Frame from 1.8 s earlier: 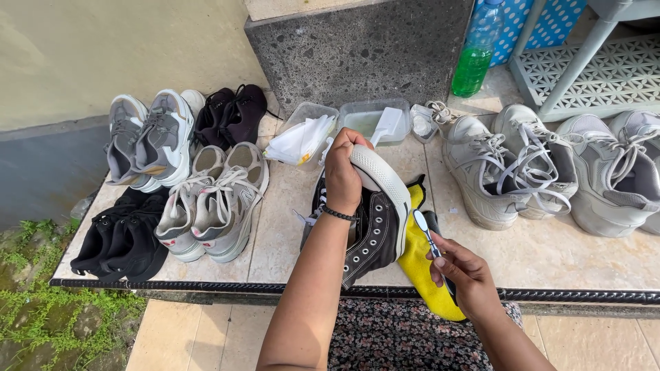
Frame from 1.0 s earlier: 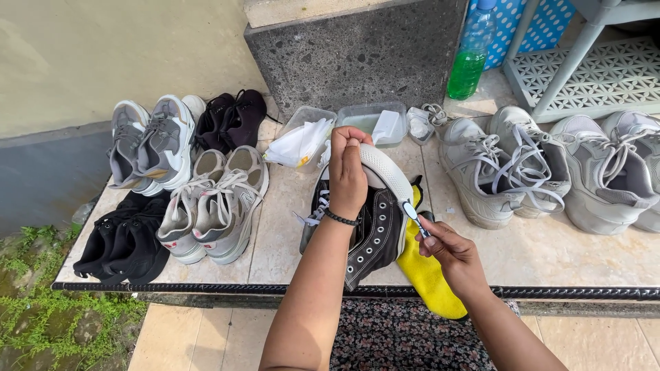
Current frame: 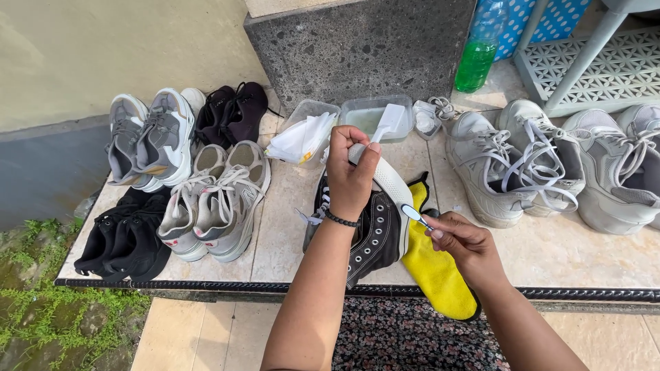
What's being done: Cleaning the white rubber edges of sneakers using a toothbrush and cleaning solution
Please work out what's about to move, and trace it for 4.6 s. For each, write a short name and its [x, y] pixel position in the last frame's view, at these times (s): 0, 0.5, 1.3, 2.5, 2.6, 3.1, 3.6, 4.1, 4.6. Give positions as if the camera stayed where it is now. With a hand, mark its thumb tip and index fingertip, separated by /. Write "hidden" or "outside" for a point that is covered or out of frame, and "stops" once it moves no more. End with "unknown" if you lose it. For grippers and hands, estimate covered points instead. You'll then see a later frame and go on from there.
white and dark blue toothbrush: [427, 226] [431, 227] [437, 228] [429, 219] [436, 227] [419, 182] [439, 198] [427, 198] [432, 218]
left hand: [373, 141]/[360, 138] [378, 143]/[364, 138] [372, 149]/[365, 144] [361, 148]/[359, 152] [359, 148]/[357, 152] [353, 148]/[377, 159] [345, 147]/[373, 160] [344, 149]/[376, 161] [337, 146]/[367, 159]
right hand: [433, 234]/[425, 218] [436, 235]/[427, 220] [445, 243]/[433, 219] [438, 230]/[427, 209] [444, 236]/[433, 216] [432, 193]/[414, 172] [448, 206]/[433, 184] [438, 208]/[422, 189] [442, 228]/[429, 208]

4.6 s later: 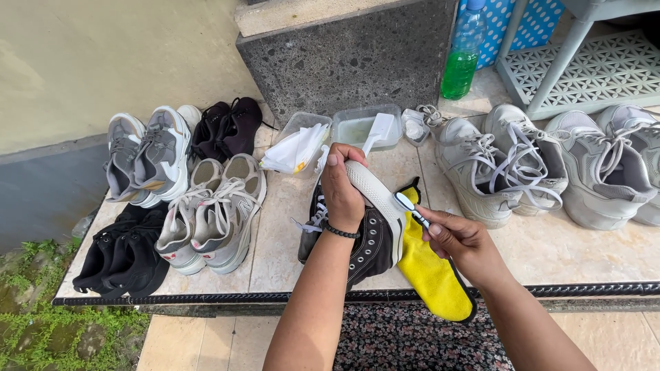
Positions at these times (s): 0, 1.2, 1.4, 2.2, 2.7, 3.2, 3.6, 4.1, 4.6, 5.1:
white and dark blue toothbrush: [424, 222] [422, 213] [423, 221] [429, 215] [416, 242] [419, 235] [414, 219] [419, 222] [411, 221] [416, 215]
left hand: [326, 155]/[356, 166] [345, 152]/[375, 164] [339, 149]/[369, 162] [336, 147]/[362, 162] [330, 146]/[355, 159] [341, 146]/[364, 160] [347, 146]/[370, 160] [346, 145]/[372, 159] [349, 148]/[375, 159] [351, 147]/[378, 156]
right hand: [434, 231]/[420, 212] [434, 225]/[422, 202] [432, 231]/[423, 209] [436, 228]/[426, 202] [421, 250]/[411, 230] [425, 243]/[416, 223] [421, 232]/[412, 207] [429, 233]/[421, 211] [416, 233]/[409, 209] [419, 227]/[413, 203]

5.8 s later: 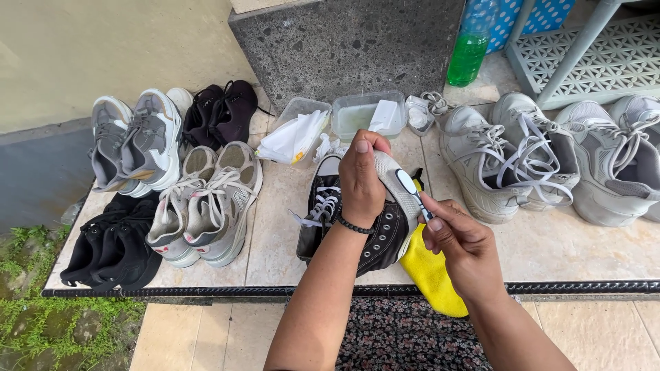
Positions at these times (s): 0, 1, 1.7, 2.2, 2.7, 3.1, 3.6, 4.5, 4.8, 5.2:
black high-top canvas sneaker without laces: [389, 213] [390, 217] [370, 221] stops
white and dark blue toothbrush: [424, 211] [430, 208] [419, 229] [404, 229] [411, 232] [411, 233] [406, 230] [400, 239] [399, 246] [402, 258]
left hand: [355, 142]/[382, 157] [388, 145]/[380, 154] [345, 142]/[352, 145] [372, 146]/[358, 151] [360, 147]/[349, 147] [355, 146]/[344, 148] [363, 146]/[352, 147] [361, 148]/[350, 148] [355, 146]/[345, 147] [355, 145]/[343, 146]
right hand: [432, 223]/[425, 196] [439, 219]/[433, 192] [423, 239]/[421, 211] [406, 238]/[409, 208] [413, 242]/[416, 212] [413, 243]/[413, 215] [409, 242]/[410, 211] [402, 247]/[407, 217] [401, 253]/[404, 223] [405, 258]/[408, 247]

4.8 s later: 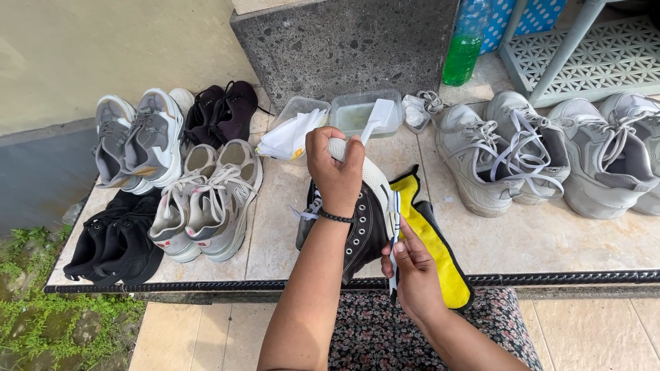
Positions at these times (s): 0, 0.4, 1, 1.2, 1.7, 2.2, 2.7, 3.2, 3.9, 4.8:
black high-top canvas sneaker without laces: [365, 211] [365, 210] [369, 208] [369, 209] [370, 208] [371, 207] [371, 210] [370, 209] [370, 212] [368, 237]
white and dark blue toothbrush: [395, 239] [398, 251] [397, 247] [400, 259] [391, 256] [390, 227] [393, 267] [387, 241] [389, 238] [417, 249]
left hand: [352, 140]/[342, 141] [351, 139]/[340, 140] [359, 140]/[349, 139] [359, 139]/[349, 139] [362, 139]/[352, 137] [365, 139]/[355, 138] [362, 140]/[351, 139] [361, 142]/[350, 140] [361, 144]/[351, 143] [342, 199]/[329, 185]
right hand: [397, 245]/[400, 218] [401, 251]/[404, 240] [397, 250]/[403, 226] [402, 257]/[405, 240] [392, 256]/[394, 244] [387, 233]/[391, 220] [394, 264]/[395, 261] [383, 246]/[386, 243] [385, 243]/[388, 241] [426, 261]/[413, 237]

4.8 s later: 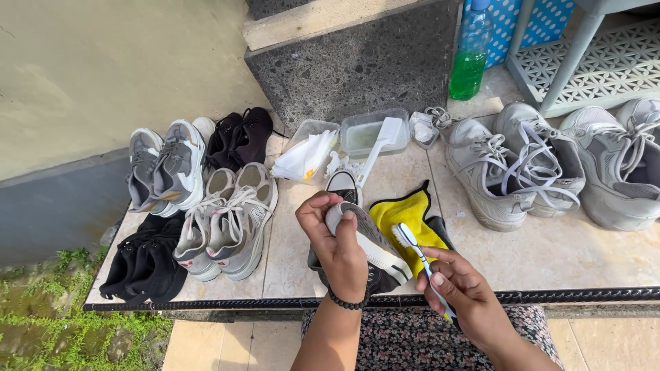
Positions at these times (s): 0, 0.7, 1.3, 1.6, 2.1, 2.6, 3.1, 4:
black high-top canvas sneaker without laces: [371, 253] [377, 249] [381, 247] [381, 248] [378, 239] [375, 238] [377, 233] [389, 215]
white and dark blue toothbrush: [425, 264] [426, 261] [408, 225] [423, 210] [429, 262] [436, 252] [444, 240] [432, 273]
left hand: [344, 217]/[331, 204] [341, 217]/[348, 206] [352, 224]/[353, 206] [355, 199]/[363, 179] [380, 182]/[375, 167] [380, 177]/[374, 163] [381, 177]/[375, 165] [421, 220]/[356, 171]
right hand: [434, 276]/[420, 252] [437, 275]/[419, 251] [423, 237]/[405, 216] [441, 224]/[425, 206] [443, 270]/[427, 260] [448, 255]/[433, 248] [450, 242]/[436, 237] [439, 269]/[423, 267]

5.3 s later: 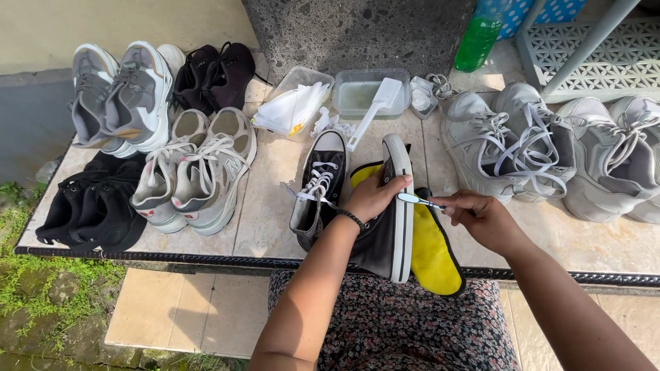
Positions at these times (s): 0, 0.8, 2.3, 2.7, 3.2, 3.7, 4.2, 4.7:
white and dark blue toothbrush: [434, 205] [427, 261] [423, 237] [437, 207] [435, 198] [436, 195] [430, 206] [453, 233]
left hand: [416, 177]/[389, 165] [413, 175]/[414, 172] [408, 171]/[409, 178] [408, 170]/[408, 177] [407, 171]/[408, 178] [407, 169]/[407, 178] [406, 171]/[408, 178] [404, 178]/[404, 167]
right hand: [447, 211]/[432, 200] [438, 256]/[416, 258] [439, 235]/[418, 231] [453, 210]/[434, 202] [450, 204]/[433, 195] [451, 201]/[434, 192] [445, 209]/[427, 202] [440, 256]/[449, 241]

